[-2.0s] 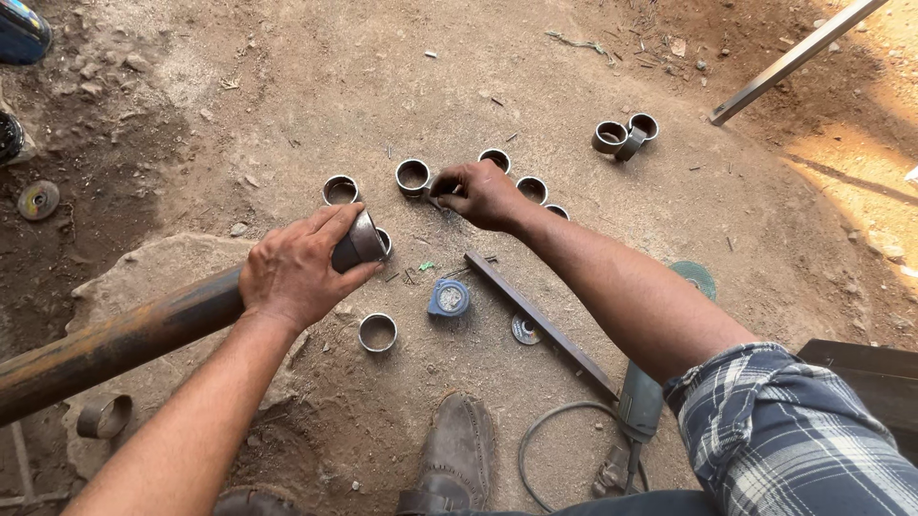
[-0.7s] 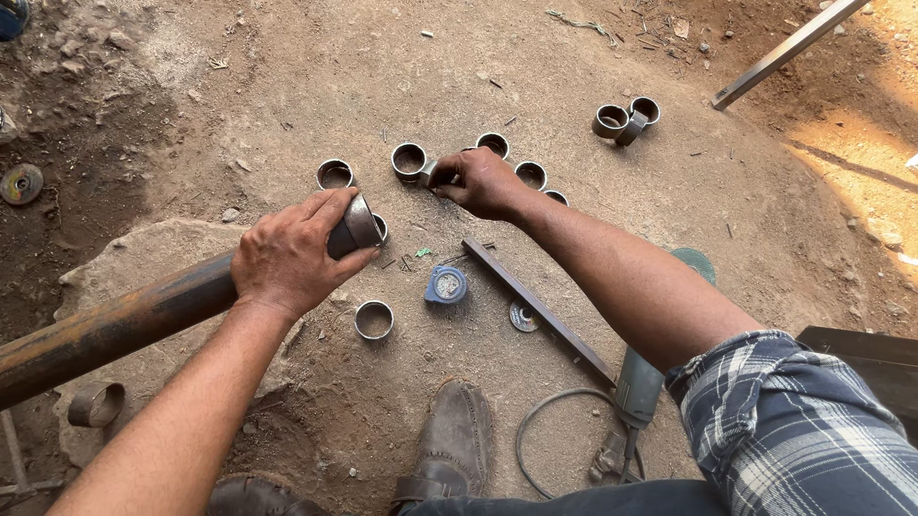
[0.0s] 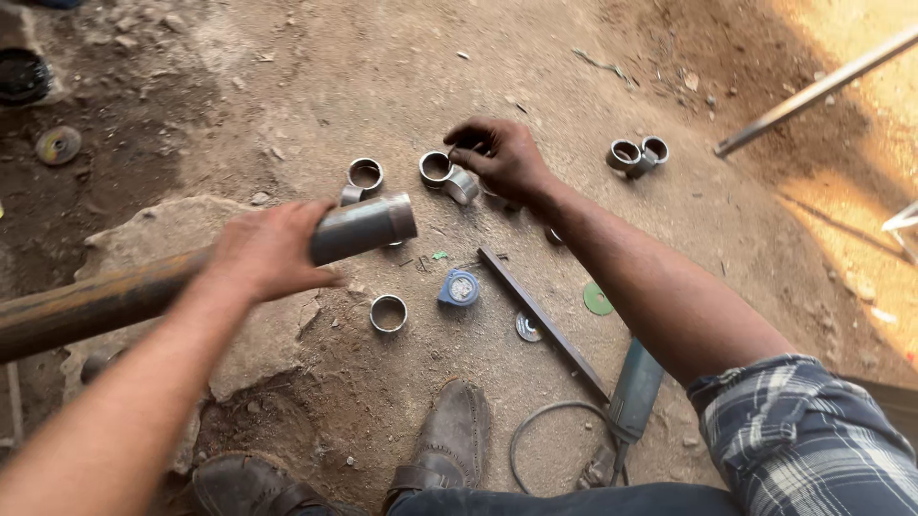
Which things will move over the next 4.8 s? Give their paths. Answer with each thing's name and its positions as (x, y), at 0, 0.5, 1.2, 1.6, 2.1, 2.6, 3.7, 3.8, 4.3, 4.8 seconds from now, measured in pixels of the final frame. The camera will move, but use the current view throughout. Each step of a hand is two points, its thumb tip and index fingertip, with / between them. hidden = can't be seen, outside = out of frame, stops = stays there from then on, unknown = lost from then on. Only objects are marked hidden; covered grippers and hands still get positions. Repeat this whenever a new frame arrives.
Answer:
long rusty steel pipe: (201, 275) (207, 282) (202, 286) (198, 288) (197, 289) (197, 284) (185, 287) (189, 286) stops
split steel ring: (403, 216) (418, 216) (422, 217) (422, 221) (424, 221) (417, 218) (414, 220) (420, 219) (414, 214) (422, 216)
small white chalk piece: (446, 155) (403, 185) (406, 193) (409, 200) (410, 198) (400, 201) (399, 204) (405, 200) (397, 197) (407, 194)
left hand: (349, 285)/(329, 208) (316, 235)/(303, 214) (314, 237)/(310, 215) (315, 281)/(316, 247) (326, 279)/(322, 235) (297, 253)/(306, 234) (303, 289)/(314, 242) (314, 279)/(315, 229) (282, 264)/(291, 247) (312, 267)/(310, 229)
right hand: (452, 157)/(446, 143) (402, 184)/(393, 177) (405, 185)/(395, 181) (403, 196)/(398, 194) (405, 190)/(396, 187) (399, 195)/(392, 192) (394, 196)/(389, 195) (396, 191)/(389, 185) (394, 197)/(390, 195) (399, 190)/(388, 181)

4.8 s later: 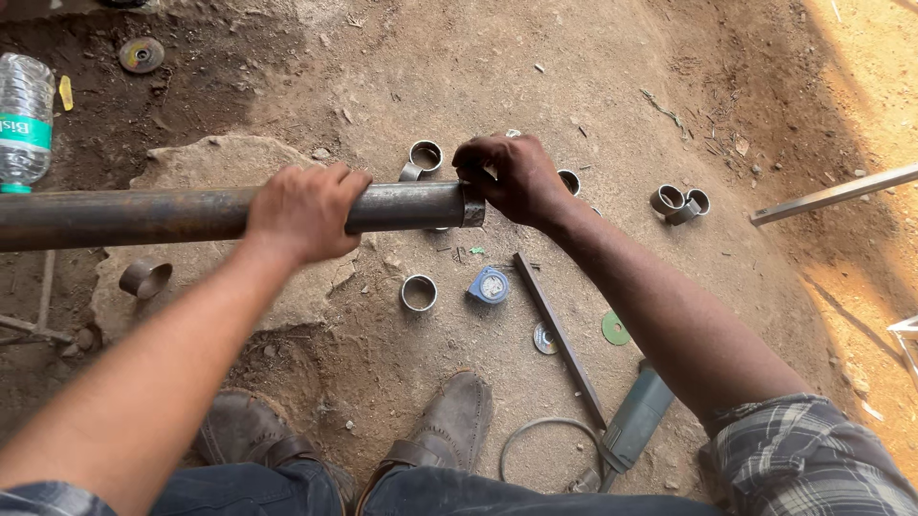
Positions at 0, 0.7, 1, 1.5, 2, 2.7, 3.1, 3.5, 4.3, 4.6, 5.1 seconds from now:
long rusty steel pipe: (237, 214) (230, 212) (244, 210) (239, 208) (233, 209) (215, 203) (209, 201) (219, 193) (244, 247) (244, 226) (209, 218)
split steel ring: (472, 205) (463, 202) (472, 204) (469, 200) (470, 201) (465, 191) (459, 189) (459, 182) (591, 193) (486, 360) (490, 371)
small white chalk piece: (460, 181) (453, 180) (459, 177) (458, 183) (455, 174) (421, 259) (399, 314) (380, 364) stops
left hand: (354, 228)/(361, 190) (333, 243)/(340, 204) (343, 200)/(348, 176) (331, 235)/(346, 198) (338, 242)/(347, 198) (337, 185)/(345, 168) (339, 225)/(350, 163) (280, 209)/(309, 172) (309, 250)/(313, 208) (309, 237)/(327, 189) (305, 210)/(312, 188)
right hand: (459, 174)/(451, 162) (457, 173)/(453, 168) (462, 166)/(457, 161) (457, 177)/(452, 176) (455, 162)/(447, 152) (485, 254)/(475, 245) (405, 366)/(399, 345) (471, 236)/(474, 154) (578, 233)/(597, 194) (483, 378)/(507, 328) (572, 322)/(597, 255)

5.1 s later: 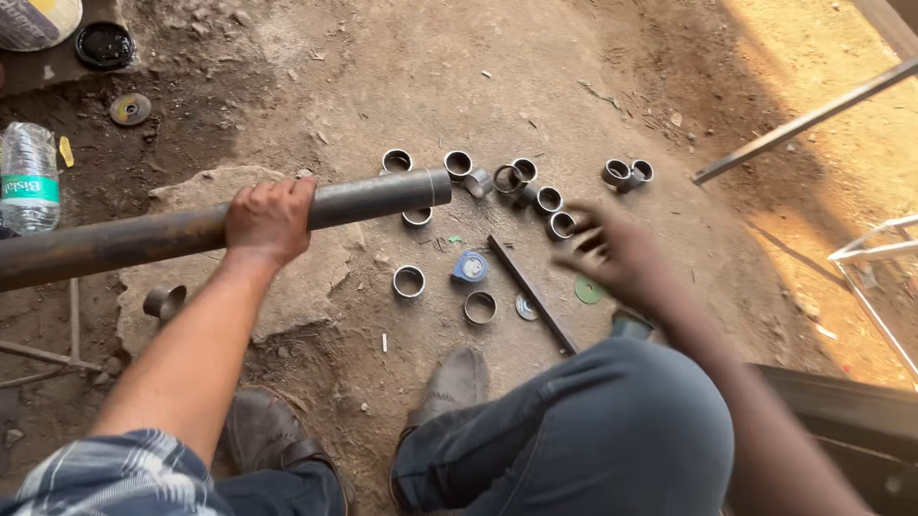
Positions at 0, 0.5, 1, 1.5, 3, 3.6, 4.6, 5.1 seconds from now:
long rusty steel pipe: (222, 226) (224, 223) (230, 225) (233, 226) (229, 212) (235, 213) (234, 213) (247, 204)
left hand: (306, 211)/(311, 191) (331, 217)/(330, 179) (322, 237)/(333, 183) (328, 237)/(338, 199) (340, 209)/(340, 164) stops
right hand: (554, 264)/(567, 208) (527, 498)/(452, 393) (506, 472)/(452, 378) (508, 487)/(455, 387) (498, 482)/(446, 380) (505, 466)/(459, 362) (506, 454)/(466, 350) (543, 398)/(515, 304)

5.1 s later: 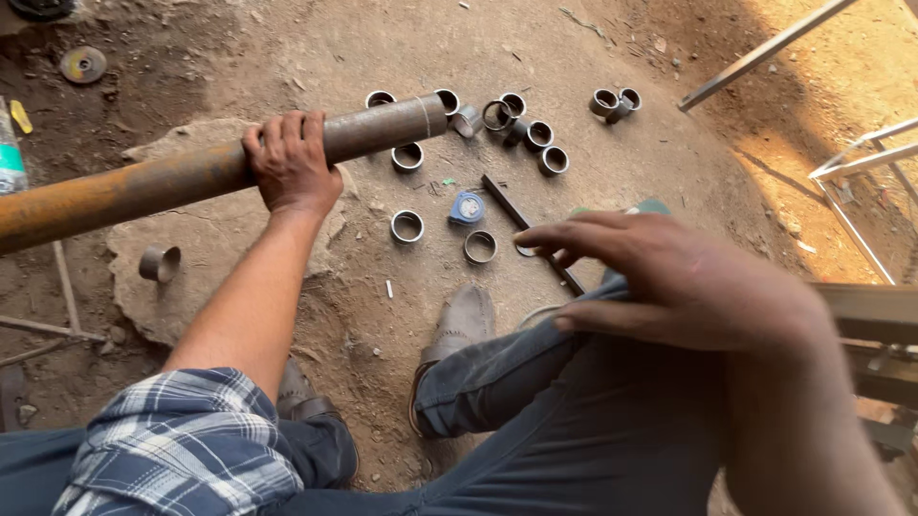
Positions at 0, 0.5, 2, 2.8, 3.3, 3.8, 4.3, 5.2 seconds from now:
long rusty steel pipe: (222, 168) (197, 169) (236, 328) stops
short steel pipe ring: (407, 226) (407, 226) (410, 219) (421, 194) (422, 201) (429, 190) (430, 203) (409, 192)
left hand: (322, 170)/(315, 120) (323, 167)/(313, 114) (408, 250)/(377, 163) (419, 254)/(369, 135) (413, 212)/(385, 180) (427, 244)/(402, 138) (417, 205)/(396, 180) (376, 167)/(384, 191)
right hand: (556, 322)/(520, 237) (487, 254)/(463, 215) (428, 227)/(375, 158) (434, 201)/(400, 159) (440, 263)/(411, 112) (443, 205)/(399, 164) (433, 254)/(408, 124) (445, 278)/(422, 104)

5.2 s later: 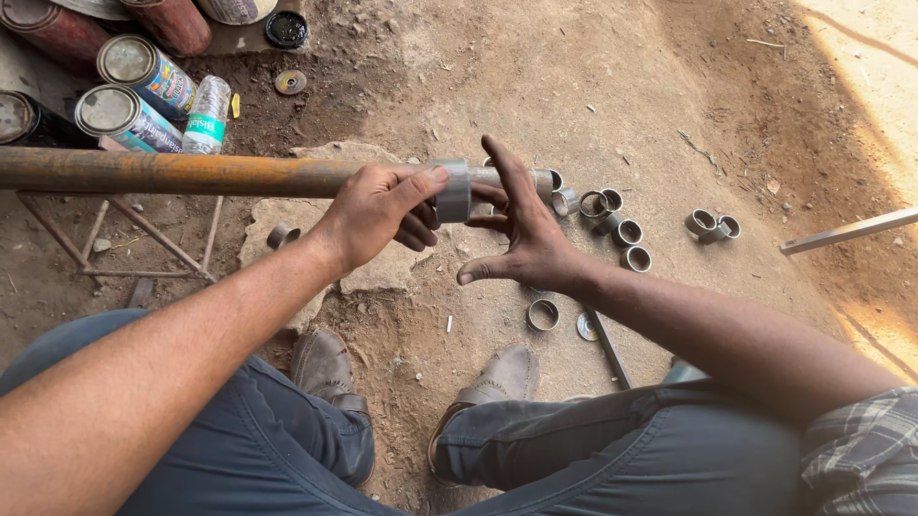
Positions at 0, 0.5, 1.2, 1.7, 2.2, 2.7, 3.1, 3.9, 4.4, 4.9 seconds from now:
short steel pipe ring: (452, 191) (452, 204) (492, 229) (488, 232) (456, 214) (460, 192) (446, 185) (488, 298) (435, 255) (435, 255)
left hand: (435, 171)/(441, 201) (432, 172)/(438, 230) (408, 146)/(427, 194) (470, 285)/(484, 204) (466, 262)/(472, 184) (472, 258)/(460, 146) (457, 231)/(454, 145) (406, 112)/(418, 147) (421, 128)/(405, 181) (409, 120)/(394, 178)
right hand: (467, 282)/(491, 136) (464, 270)/(467, 149) (533, 171)/(456, 204) (520, 161)/(453, 202) (514, 178)/(454, 200) (477, 232)/(470, 172) (479, 243)/(474, 145) (499, 332)/(470, 289) (551, 309)/(535, 274) (556, 297)/(547, 264)

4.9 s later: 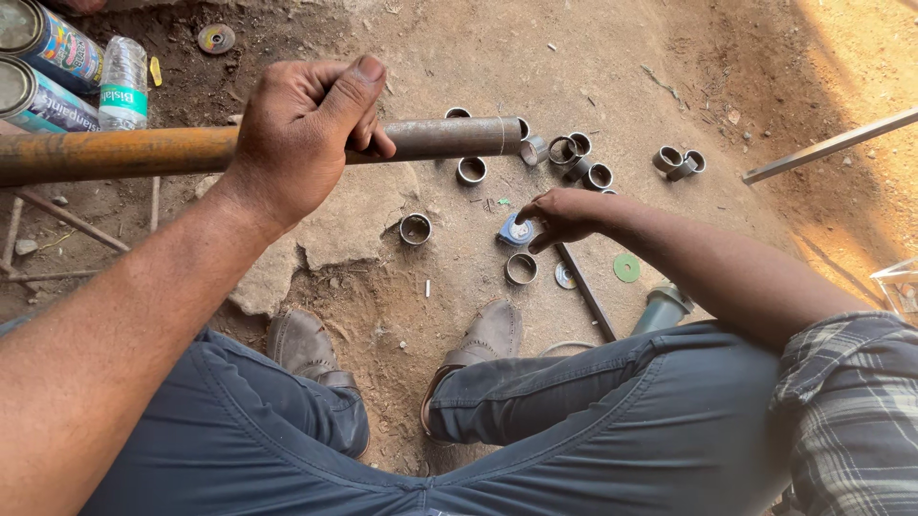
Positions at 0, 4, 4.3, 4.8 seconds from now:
teal angle grinder: (660, 314) (676, 300) (681, 218) (734, 63)
left hand: (373, 69)/(361, 142) (234, 273)/(217, 261) (409, 243)/(392, 187) (653, 218)/(626, 169)
right hand: (532, 254)/(520, 221) (660, 293)/(638, 272) (662, 220)/(626, 214) (680, 76)/(679, 76)

